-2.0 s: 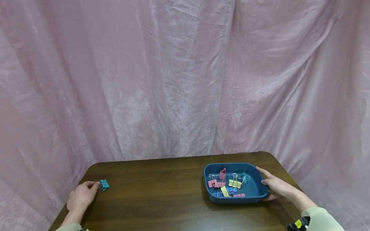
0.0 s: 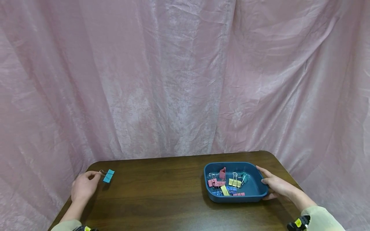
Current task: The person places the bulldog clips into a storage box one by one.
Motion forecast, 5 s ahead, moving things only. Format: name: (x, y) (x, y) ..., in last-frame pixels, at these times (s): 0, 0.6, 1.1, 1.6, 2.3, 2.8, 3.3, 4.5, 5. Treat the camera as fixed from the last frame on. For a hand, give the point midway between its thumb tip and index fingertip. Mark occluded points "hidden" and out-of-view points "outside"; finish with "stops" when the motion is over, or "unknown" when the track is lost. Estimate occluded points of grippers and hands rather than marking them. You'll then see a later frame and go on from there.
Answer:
teal bulldog clip: (109, 176) (117, 169) (125, 164) (138, 160) (154, 157) (164, 159) (174, 161) (197, 163) (209, 163)
left hand: (98, 171) (108, 165) (116, 159) (128, 155) (146, 152) (156, 154) (167, 155) (190, 157) (201, 156)

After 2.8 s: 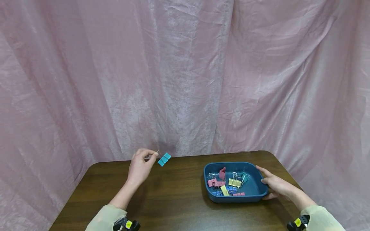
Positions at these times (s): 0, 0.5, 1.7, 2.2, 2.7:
teal bulldog clip: (164, 159) (174, 161) (196, 163) (208, 163) hidden
left hand: (156, 154) (166, 156) (189, 157) (201, 156) unknown

